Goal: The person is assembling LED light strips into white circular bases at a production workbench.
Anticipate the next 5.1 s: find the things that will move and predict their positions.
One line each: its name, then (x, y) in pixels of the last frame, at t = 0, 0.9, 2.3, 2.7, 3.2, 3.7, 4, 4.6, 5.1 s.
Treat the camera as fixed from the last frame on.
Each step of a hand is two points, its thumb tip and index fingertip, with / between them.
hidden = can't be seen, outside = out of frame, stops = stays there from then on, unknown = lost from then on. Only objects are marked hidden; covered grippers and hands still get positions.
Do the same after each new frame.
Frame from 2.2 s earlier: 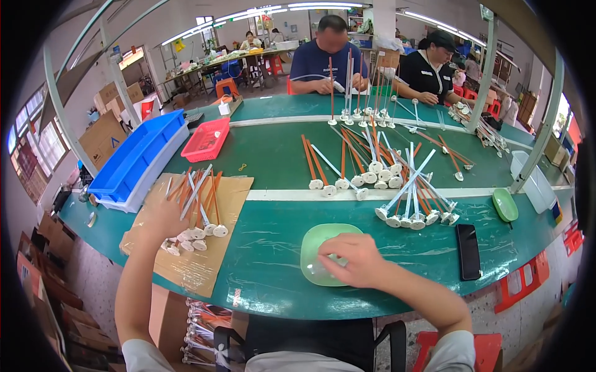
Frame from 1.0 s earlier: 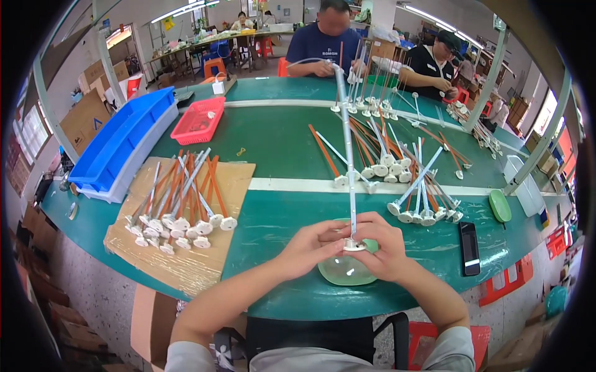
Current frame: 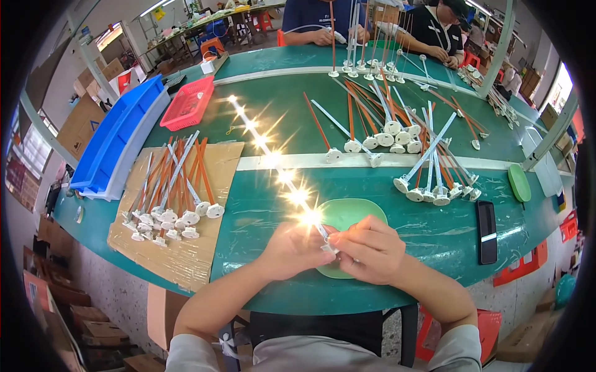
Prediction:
LED strip with white round base: (279, 172) (242, 164) (280, 218) (280, 217) (280, 210) (273, 218) (277, 218) (272, 229) (242, 222)
left hand: (328, 259)/(338, 231) (328, 255)/(339, 228) (323, 242)/(323, 211) (324, 246)/(322, 214) (322, 256)/(324, 223) (325, 260)/(324, 224) (322, 263)/(324, 228) (321, 262)/(315, 229) (334, 255)/(330, 228)
right hand: (344, 246)/(336, 242) (350, 255)/(348, 247) (342, 241)/(341, 237) (342, 245)/(343, 242) (337, 253)/(338, 248) (334, 254)/(337, 250) (339, 254)/(339, 250) (338, 250)/(339, 249) (340, 248)/(337, 244)

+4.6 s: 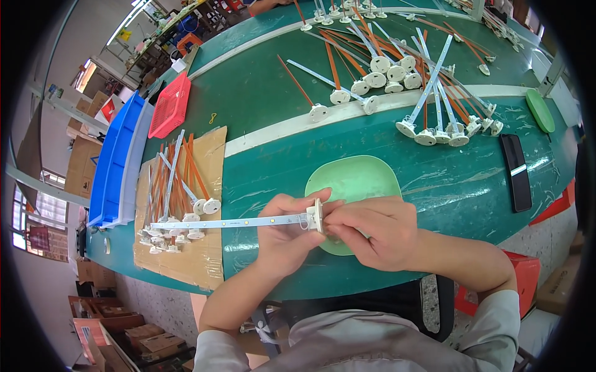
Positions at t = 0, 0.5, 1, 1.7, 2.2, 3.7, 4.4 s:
LED strip with white round base: (240, 222) (225, 213) (138, 206) hidden hidden hidden hidden
LED strip with white round base: (298, 86) (298, 86) (298, 86) (285, 92) (262, 117) (240, 124) (239, 223)
left hand: (320, 242)/(305, 204) (336, 230)/(323, 200) (174, 211)/(167, 212) (262, 214)/(252, 195) (334, 238)/(341, 183) (280, 186)/(299, 166) (310, 238)/(295, 186)
right hand: (337, 225)/(335, 224) (339, 222)/(332, 219) (349, 213)/(346, 208) (325, 145)/(323, 137) (340, 224)/(335, 220) (365, 206)/(361, 203) (330, 227)/(327, 223)

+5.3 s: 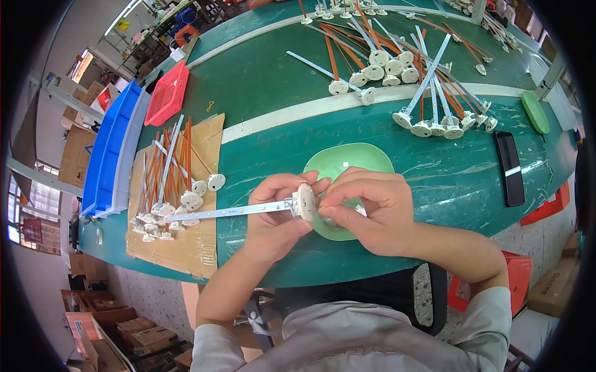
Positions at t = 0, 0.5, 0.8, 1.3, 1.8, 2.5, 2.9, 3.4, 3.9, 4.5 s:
LED strip with white round base: (237, 211) (235, 204) (237, 207) (239, 204) (213, 168) (125, 185) hidden hidden hidden hidden
LED strip with white round base: (327, 73) (327, 73) (327, 73) (327, 73) (327, 73) (327, 73) (298, 73) (280, 117) (254, 118) (242, 125)
LED strip with white round base: (332, 62) (332, 62) (332, 62) (332, 62) (332, 62) (332, 62) (305, 65) (285, 102) stops
left hand: (308, 231)/(299, 181) (306, 229)/(298, 178) (309, 244)/(307, 192) (321, 232)/(312, 188) (314, 224)/(309, 183) (144, 187)/(128, 189) (296, 152)/(283, 143) (326, 206)/(334, 178) (322, 223)/(329, 179) (317, 186)/(313, 155)
right hand: (329, 210)/(326, 204) (327, 214)/(321, 209) (330, 218)/(324, 213) (335, 210)/(335, 207) (335, 222)/(336, 211) (357, 89)/(350, 84) (332, 99)/(327, 92) (337, 200)/(332, 183) (335, 203)/(334, 200) (348, 159)/(340, 152)

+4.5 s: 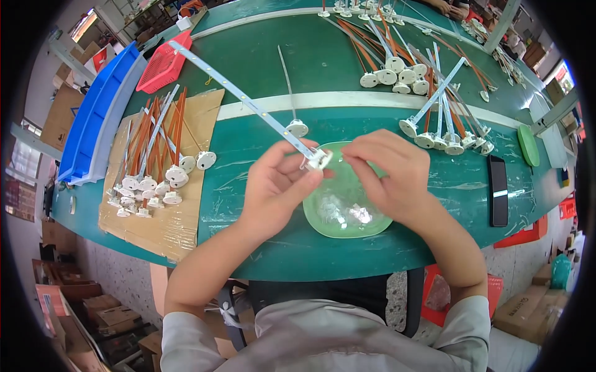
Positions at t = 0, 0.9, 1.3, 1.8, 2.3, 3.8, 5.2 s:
LED strip with white round base: (250, 103) (244, 101) (240, 101) (199, 160) (228, 199) (234, 190) (160, 83)
left hand: (320, 180)/(320, 147) (320, 183)/(315, 153) (320, 188)/(314, 155) (315, 189)/(290, 140) (312, 202)/(297, 155) (308, 207)/(303, 171) (245, 148)/(234, 138)
right hand: (355, 157)/(350, 149) (344, 191)/(337, 186) (344, 197)/(338, 190) (342, 175)/(339, 171) (338, 190)/(337, 181) (332, 197)/(333, 193) (343, 191)/(345, 185)

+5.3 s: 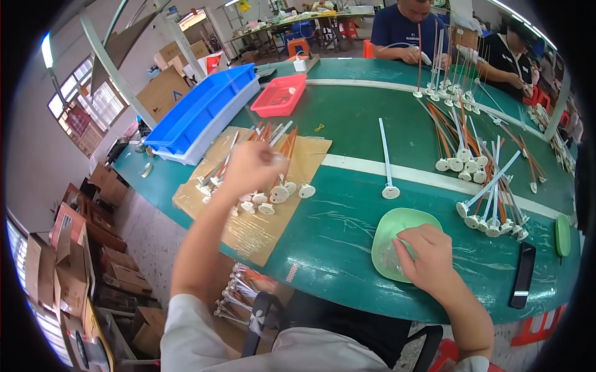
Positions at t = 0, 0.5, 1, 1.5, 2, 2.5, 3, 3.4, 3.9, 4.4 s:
LED strip with white round base: (256, 128) (245, 157) hidden hidden hidden hidden hidden hidden hidden hidden
LED strip with white round base: (386, 158) (386, 158) (389, 160) (366, 153) (386, 155) (371, 136) (356, 145) (333, 185) (337, 211) (329, 206)
left hand: (285, 165)/(272, 161) (276, 180)/(256, 184) (383, 186)/(379, 185) (386, 255)/(405, 227) (385, 251)/(405, 226) (379, 252)/(402, 224) (381, 237)/(397, 208) (385, 239)/(390, 208) (385, 246)/(397, 210) (382, 243)/(389, 211)
right hand: (400, 243)/(403, 239) (403, 235)/(405, 232) (401, 200)/(400, 191) (406, 249)/(405, 239) (410, 247)/(405, 239) (404, 265)/(402, 255) (411, 239)/(409, 236) (410, 231)/(412, 222) (397, 246)/(400, 238) (395, 243)/(399, 234)

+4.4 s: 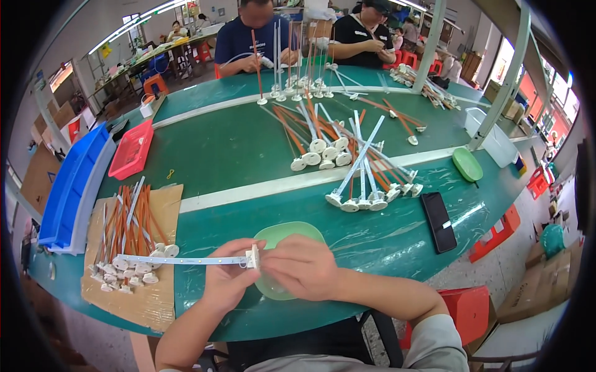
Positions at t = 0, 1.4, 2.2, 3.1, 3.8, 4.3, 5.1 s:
LED strip with white round base: (191, 261) (187, 269) (183, 261) (194, 261) (191, 266) (105, 211) hidden
left hand: (258, 274)/(252, 240) (261, 278)/(250, 246) (271, 284)/(266, 252) (259, 268)/(254, 239) (265, 276)/(259, 248) (123, 243)/(114, 251) (211, 225)/(207, 227)
right hand: (270, 269)/(268, 261) (272, 273)/(268, 266) (278, 275)/(273, 268) (272, 266)/(270, 260) (275, 270)/(273, 266) (281, 255)/(281, 254) (277, 248)/(276, 245)

